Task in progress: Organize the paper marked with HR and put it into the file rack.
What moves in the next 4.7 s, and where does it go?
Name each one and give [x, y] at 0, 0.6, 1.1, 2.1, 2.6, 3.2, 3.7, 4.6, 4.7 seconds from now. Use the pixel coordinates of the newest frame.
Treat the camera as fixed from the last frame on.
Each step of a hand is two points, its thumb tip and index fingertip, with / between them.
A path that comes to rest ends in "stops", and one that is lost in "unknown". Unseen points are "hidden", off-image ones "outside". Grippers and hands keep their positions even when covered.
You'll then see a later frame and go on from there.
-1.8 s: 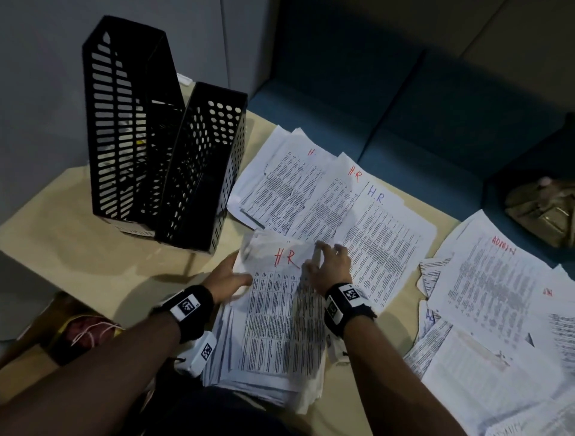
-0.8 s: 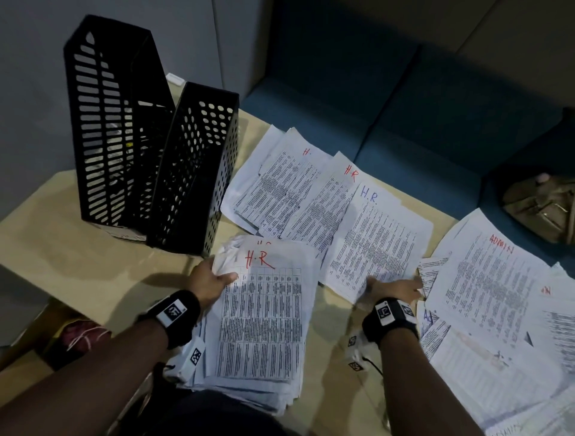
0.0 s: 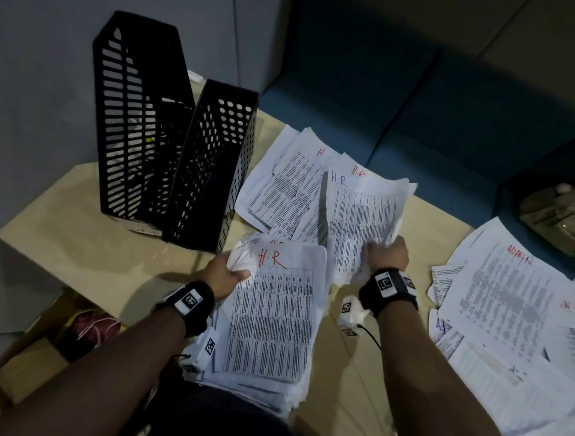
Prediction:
thick stack of HR papers: [268, 319] [265, 368] [272, 383] [278, 328] [272, 324] [266, 322] [269, 322] [282, 326] [281, 315]
sheets marked H.R. in blue: [364, 225] [303, 283] [286, 299] hidden hidden hidden hidden hidden hidden
sheets marked HR in red: hidden [330, 203] [330, 203] [330, 203] [308, 198] [280, 191] [320, 191] [284, 290] hidden
left hand: [250, 271]/[245, 257] [253, 249]/[244, 251] [244, 247]/[243, 244] [274, 281]/[262, 255] [250, 274]/[243, 265] [250, 277]/[247, 261] [249, 275]/[245, 261] [263, 246]/[258, 236] [266, 259]/[259, 238]
right hand: [375, 240]/[385, 241] [330, 293]/[336, 286] [319, 298]/[325, 274] [326, 241]/[329, 246] [340, 234]/[353, 236] [311, 212]/[348, 209] [363, 211]/[367, 206] [316, 298]/[336, 290] [328, 265]/[354, 251]

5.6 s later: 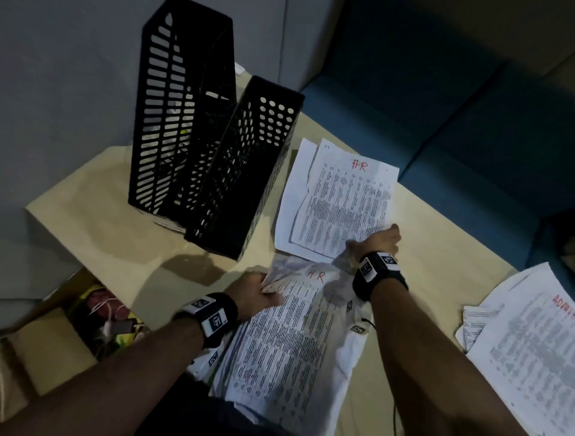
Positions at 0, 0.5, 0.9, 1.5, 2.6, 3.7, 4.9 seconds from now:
thick stack of HR papers: [286, 346] [284, 345] [302, 331] [316, 327] [308, 337] [336, 314] [336, 187]
sheets marked H-R in bold red: [340, 202] [320, 199] [376, 202] [325, 330] hidden hidden hidden
left hand: [286, 296]/[276, 296] [286, 296]/[280, 293] [283, 270]/[281, 275] [301, 284]/[296, 268] [308, 275]/[328, 249] [329, 268]/[325, 251] [231, 221]/[229, 198]
right hand: [350, 239]/[391, 230] [332, 233]/[352, 231] [390, 237]/[399, 233] [352, 337]/[380, 318] [353, 277]/[360, 254] [393, 283]/[398, 284] [397, 182]/[401, 144]

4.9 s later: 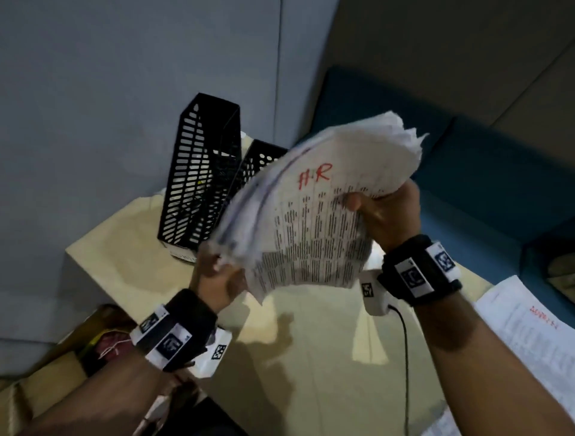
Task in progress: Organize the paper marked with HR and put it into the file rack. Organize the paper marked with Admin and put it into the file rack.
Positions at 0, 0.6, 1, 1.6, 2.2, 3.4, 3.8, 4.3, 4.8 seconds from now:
thick stack of HR papers: [316, 209] [256, 151] [260, 170] [244, 190] stops
stack of papers headed Admin: hidden hidden hidden outside outside outside outside [497, 420] outside
sheet marked ADMIN in red: [535, 337] [535, 337] [535, 337] [535, 337] [535, 337] [535, 337] [524, 365] [490, 340] hidden
left hand: [243, 237]/[240, 225] [220, 190]/[218, 186] [241, 196]/[250, 188] [369, 282]/[389, 261] [476, 377]/[474, 376] outside [508, 435]/[529, 404] [461, 408]/[460, 371] outside/[474, 392]
right hand: [346, 196]/[354, 177] [236, 186]/[241, 171] [235, 167]/[250, 148] [384, 271]/[379, 265] outside outside outside outside outside

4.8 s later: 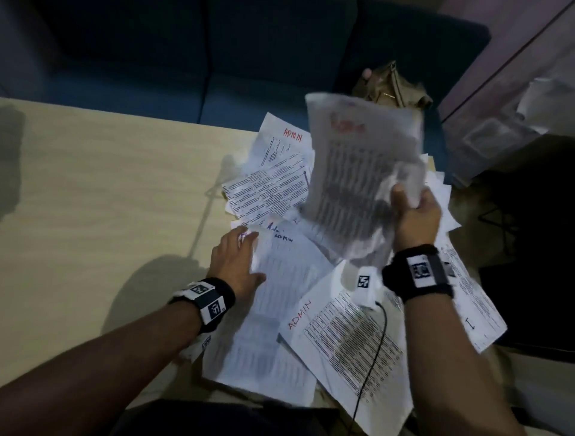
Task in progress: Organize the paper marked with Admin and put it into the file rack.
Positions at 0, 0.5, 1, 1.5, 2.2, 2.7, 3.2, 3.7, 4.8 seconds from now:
stack of papers headed Admin: [361, 180] [365, 321] [330, 296] [279, 290] [218, 296] [222, 319] [225, 283] [254, 290] [246, 289]
sheet marked ADMIN in thin red: [350, 342] [318, 356] hidden hidden hidden hidden hidden hidden hidden
faint sheet marked ADMIN in dark ink: [265, 315] [262, 278] [256, 321] hidden hidden hidden hidden hidden hidden
sheet marked ADMIN and I.T: [467, 310] [467, 310] [467, 310] [467, 310] [467, 310] [467, 310] [413, 291] [363, 298] [370, 314]
left hand: [265, 274]/[253, 234] [293, 311]/[290, 284] [252, 257]/[243, 253] [253, 257]/[242, 237] [180, 240]/[174, 223] [191, 262]/[185, 225] [202, 237]/[202, 236] [239, 249]/[237, 237] [227, 250]/[224, 239]
right hand: [397, 186]/[396, 191] [389, 283]/[393, 288] [371, 274]/[373, 278] [319, 266]/[318, 274] [239, 245]/[253, 223] [248, 237]/[249, 235] [383, 245]/[376, 235] [367, 252]/[373, 241] [392, 283]/[408, 251]

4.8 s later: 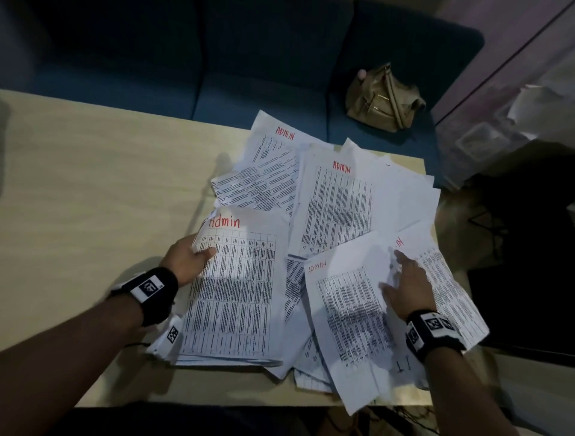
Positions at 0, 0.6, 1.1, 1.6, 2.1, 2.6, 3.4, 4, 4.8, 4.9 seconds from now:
stack of papers headed Admin: [234, 288] [231, 289] [211, 356] [204, 305] [197, 316] [199, 302] [200, 291] [186, 311] [169, 283] [160, 288]
sheet marked ADMIN and I.T: [355, 315] [345, 259] [235, 274] hidden hidden hidden hidden hidden hidden hidden
sheets marked ADMIN in bold red: [337, 205] [337, 205] [337, 205] [337, 205] [334, 207] [336, 207] [214, 285] hidden hidden hidden
sheets marked ADMIN and IT: [296, 301] [296, 301] [296, 301] [296, 301] [296, 301] [296, 301] [296, 301] [296, 301] [272, 290] [266, 293]
left hand: [215, 248]/[213, 237] [212, 249]/[211, 242] [184, 225]/[202, 233] [183, 245]/[197, 215] [184, 270]/[181, 255] [180, 255]/[175, 245] [169, 229]/[167, 211] [153, 238]/[155, 231] [140, 233]/[142, 213] [136, 236]/[139, 217]
right hand: [380, 284]/[396, 252] [396, 244]/[401, 259] [297, 246]/[293, 244] [244, 246]/[272, 208] [326, 213]/[338, 210] [365, 218]/[370, 223] [242, 259]/[266, 232] [225, 239]/[233, 214] [313, 261]/[324, 245] [318, 253]/[316, 250]

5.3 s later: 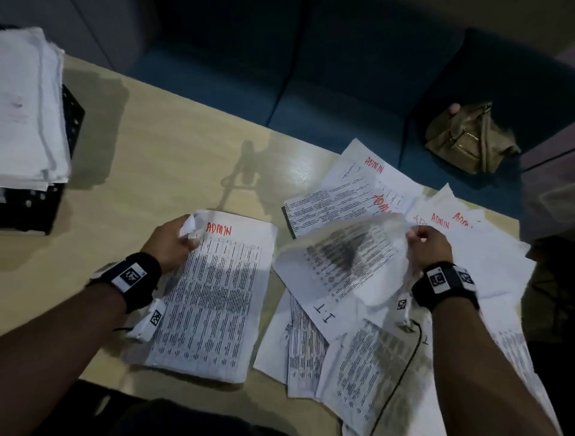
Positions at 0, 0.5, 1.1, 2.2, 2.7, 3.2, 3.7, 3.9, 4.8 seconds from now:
stack of papers headed Admin: [211, 297] [211, 297] [253, 280] [278, 298] [297, 284] [309, 292] [309, 292] [309, 292] [315, 308]
sheets marked ADMIN and IT: [346, 265] [346, 230] [357, 386] [295, 300] hidden hidden hidden hidden hidden
densely printed sheet with large ADMIN mark: [337, 205] [328, 188] [298, 332] hidden hidden hidden hidden hidden hidden
sheets marked ADMIN and I.T with small table: [458, 252] [458, 252] [458, 252] [458, 252] [426, 278] [410, 270] [446, 296] [432, 277] [332, 312]
left hand: [196, 239]/[205, 223] [194, 240]/[205, 224] [247, 222]/[253, 200] [268, 241]/[260, 223] [277, 258]/[268, 261] [293, 267]/[288, 261] [292, 268]/[285, 266] [293, 268]/[285, 267] [315, 271]/[299, 257]
right hand: [411, 234]/[407, 234] [414, 211]/[418, 200] [385, 237]/[370, 232] [328, 262]/[333, 259] [437, 304]/[461, 319] [419, 302]/[428, 308] [479, 327]/[477, 337] [445, 302]/[467, 314] [344, 321]/[362, 307]

